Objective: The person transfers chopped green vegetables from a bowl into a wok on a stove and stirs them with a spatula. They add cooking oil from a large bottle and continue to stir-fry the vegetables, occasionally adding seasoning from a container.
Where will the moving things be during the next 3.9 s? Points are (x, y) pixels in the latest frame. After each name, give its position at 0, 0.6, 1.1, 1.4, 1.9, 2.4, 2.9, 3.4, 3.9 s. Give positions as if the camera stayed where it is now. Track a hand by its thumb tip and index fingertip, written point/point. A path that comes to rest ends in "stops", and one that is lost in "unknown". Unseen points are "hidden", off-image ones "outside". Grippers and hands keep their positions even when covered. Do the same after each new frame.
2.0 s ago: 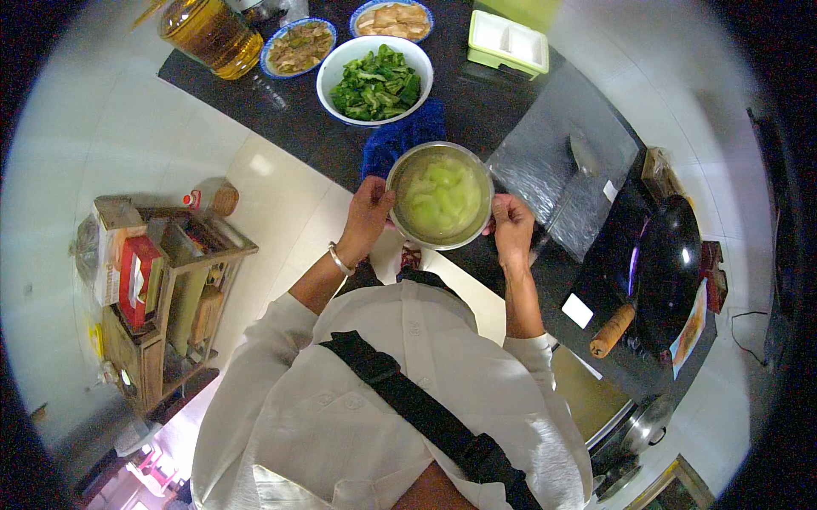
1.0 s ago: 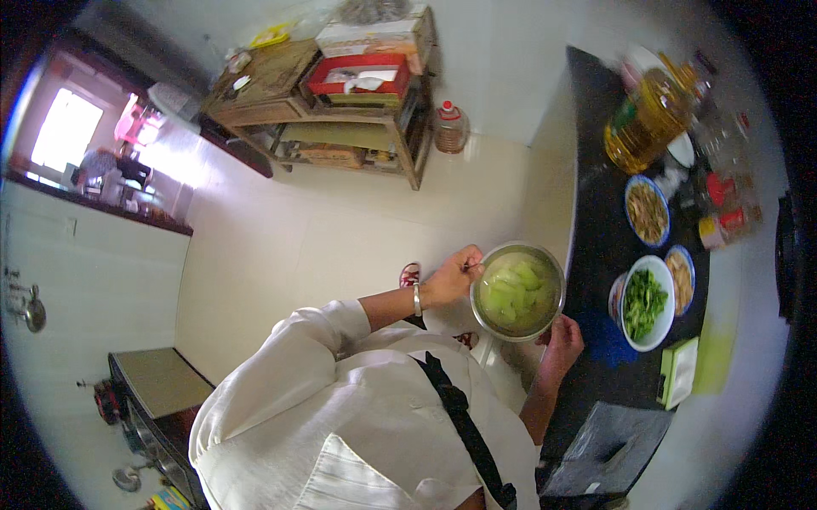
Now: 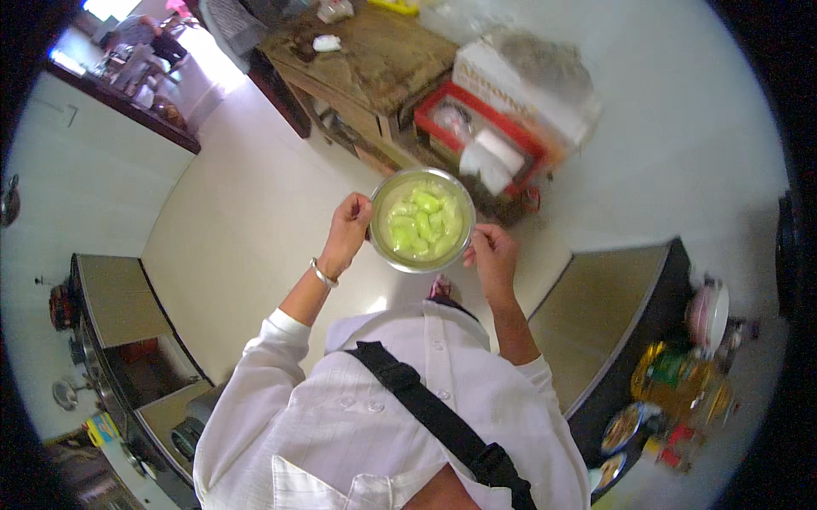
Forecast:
steel bowl of gourd soup: (421, 219) (370, 93) (362, 64) (362, 65) (362, 65) (362, 65) hidden hidden hidden
left hand: (372, 205)/(373, 213) (328, 92)/(330, 99) (337, 62)/(337, 68) (322, 58)/(328, 69) (357, 170)/(352, 179) (449, 320)/(443, 323) (515, 427)/(511, 426) (537, 458)/(532, 457) (539, 465)/(535, 465)
right hand: (475, 232)/(470, 232) (420, 109)/(416, 108) (404, 84)/(400, 85) (408, 112)/(405, 112) (430, 232)/(429, 228) (440, 390)/(433, 390) (445, 455)/(439, 445) (487, 475)/(481, 469) (466, 488)/(461, 485)

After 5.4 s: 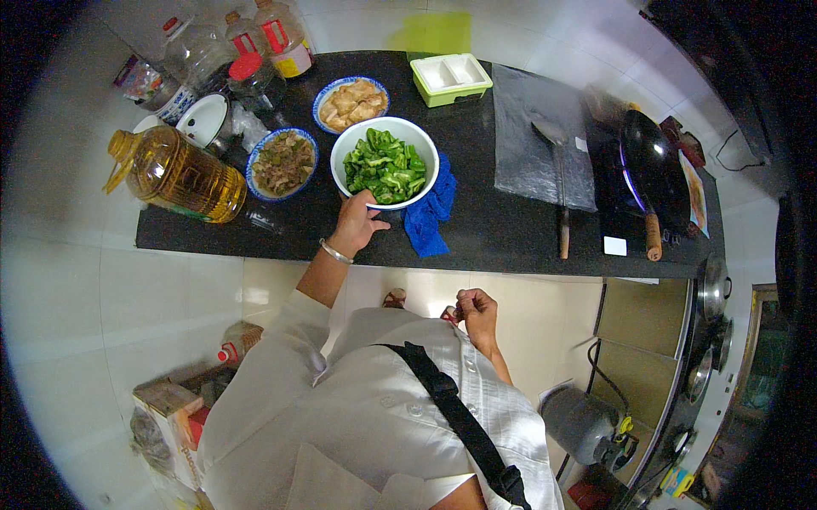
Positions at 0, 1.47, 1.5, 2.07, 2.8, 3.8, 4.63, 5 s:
metal spatula with wooden handle: (562, 181) (562, 181) (562, 181) (562, 181) (562, 181) (566, 167) (542, 196) (528, 208)
left hand: (371, 196)/(373, 190) (369, 209)/(354, 196) (369, 209)/(354, 196) (369, 210)/(352, 196) (364, 211)/(353, 197) (364, 210)/(351, 198) (365, 201)/(368, 199) (366, 203)/(371, 202)
right hand: (462, 292)/(459, 300) (471, 298)/(468, 302) (471, 298)/(468, 302) (471, 296)/(470, 306) (552, 257)/(550, 250) (560, 236)/(557, 225) (572, 264)/(569, 246) (576, 292)/(565, 273)

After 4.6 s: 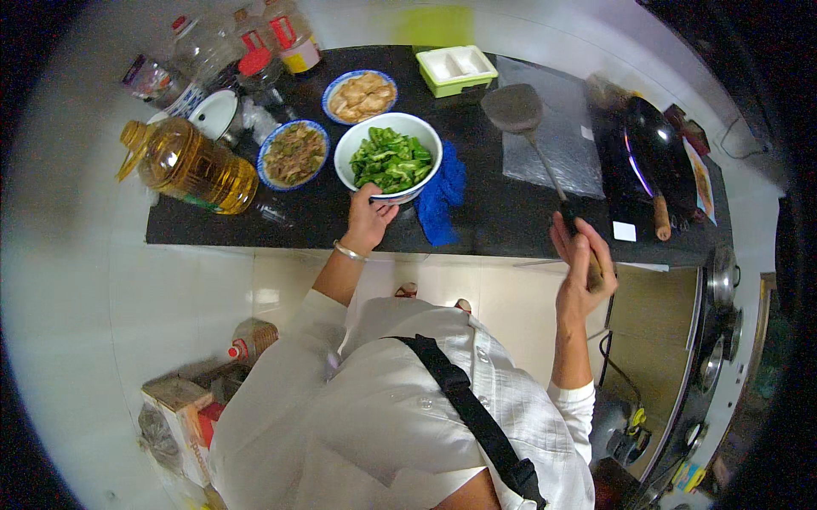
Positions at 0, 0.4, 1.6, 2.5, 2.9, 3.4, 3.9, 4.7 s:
large white bowl: (388, 158) (392, 161) (392, 163) (393, 163) (392, 163) (390, 162) (389, 164) (450, 143)
metal spatula with wooden handle: (549, 176) (535, 186) hidden (501, 171) (499, 175) (499, 177) (499, 184) (589, 197)
chopped green peppers: (391, 161) (393, 165) (394, 167) (394, 168) (394, 168) (392, 167) (393, 169) (444, 149)
left hand: (376, 188)/(379, 187) (377, 189)/(382, 189) (376, 195)/(380, 193) (377, 199)/(379, 191) (378, 199)/(375, 187) (376, 198)/(377, 191) (365, 194)/(377, 188) (412, 165)/(426, 150)
right hand: (582, 238)/(578, 221) (588, 264)/(575, 247) unknown

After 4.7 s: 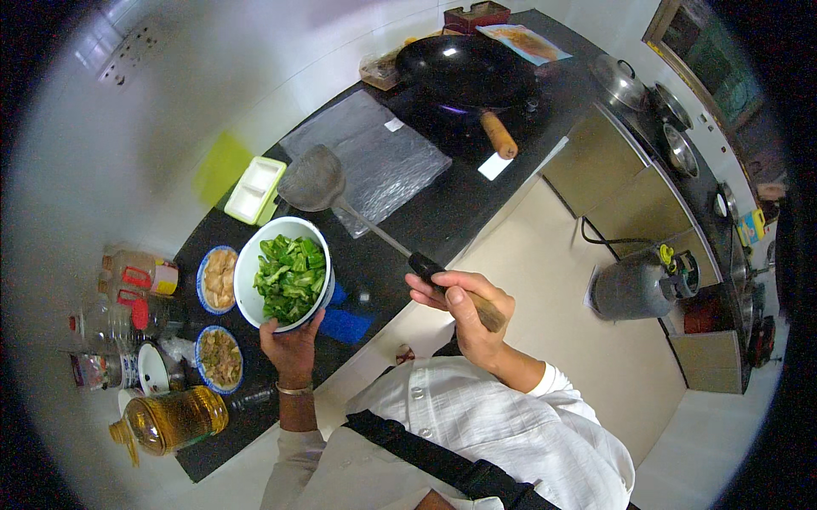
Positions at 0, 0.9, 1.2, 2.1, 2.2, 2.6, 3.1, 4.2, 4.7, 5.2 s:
large white bowl: (285, 274) (429, 43) (456, 43) (407, 32) (395, 44) (333, 182) (307, 247) (312, 240) (290, 250) (304, 240)
metal spatula with wooden handle: (383, 236) (593, 108) (606, 115) (573, 77) (560, 79) (522, 71) (512, 84) (511, 88) (523, 82) (507, 83)
chopped green peppers: (290, 277) (429, 42) (480, 57) (477, 70) stops
left hand: (273, 321)/(278, 293) (399, 56)/(374, 28) (426, 52)/(431, 10) (393, 65)/(374, 56) (381, 80)/(363, 71) (337, 236)/(316, 219) (322, 292)/(306, 277) (323, 282)/(312, 266) (307, 282)/(299, 275) (356, 288)/(352, 278)
right hand: (454, 289)/(435, 276) (641, 165)/(627, 156) (648, 170)/(636, 161) (610, 97)/(599, 95) (587, 82)/(577, 84) (538, 51)/(534, 61) (528, 83)/(527, 91) (531, 86)/(527, 92) (543, 71)/(539, 81) (526, 75)/(523, 84)

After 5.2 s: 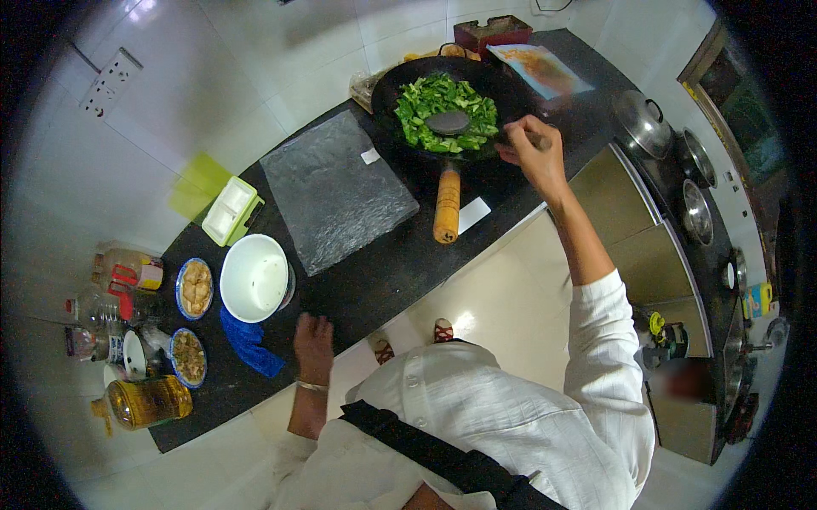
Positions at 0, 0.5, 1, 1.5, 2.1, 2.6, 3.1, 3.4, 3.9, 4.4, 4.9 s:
metal spatula with wooden handle: (486, 131) (512, 130) (490, 114) (485, 87) (480, 98) (490, 123) (503, 129) (506, 133) (494, 123) (496, 103) (494, 108)
left hand: (307, 321)/(307, 309) (361, 322)/(364, 307) (366, 319)/(369, 309) (368, 321)/(370, 308) (359, 324)/(361, 313) (357, 327)/(361, 314) (360, 322)/(361, 311) (362, 323)/(364, 312) (364, 328)/(366, 316) (365, 328)/(368, 317) (362, 322)/(365, 311)
right hand: (512, 124)/(508, 133) (529, 120)/(528, 133) (515, 107)/(514, 116) (511, 75)/(510, 87) (497, 77)/(496, 91) (511, 116)/(507, 125) (524, 130)/(523, 139) (530, 120)/(527, 130) (526, 113)/(519, 118) (521, 90)/(513, 93) (523, 77)/(518, 80)

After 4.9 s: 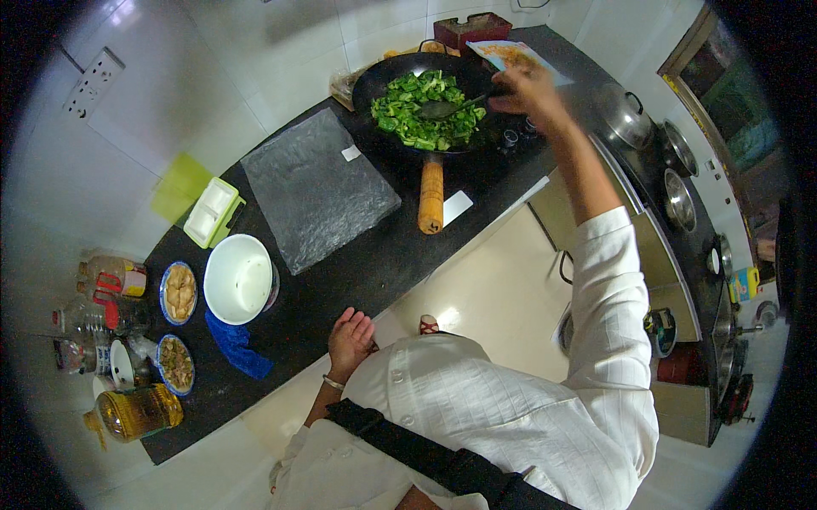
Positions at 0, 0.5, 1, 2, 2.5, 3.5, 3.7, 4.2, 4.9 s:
metal spatula with wooden handle: (472, 101) (458, 97) (487, 99) (458, 83) (460, 98) (454, 105) (469, 114) (473, 110) (454, 88)
right hand: (501, 69)/(496, 73) (481, 42)/(482, 45) (506, 58)/(511, 61) (510, 77)/(501, 74) (514, 108)/(507, 109) (499, 87)/(497, 94) (501, 103)/(502, 118) (509, 71)/(503, 80) (490, 71)/(482, 78)

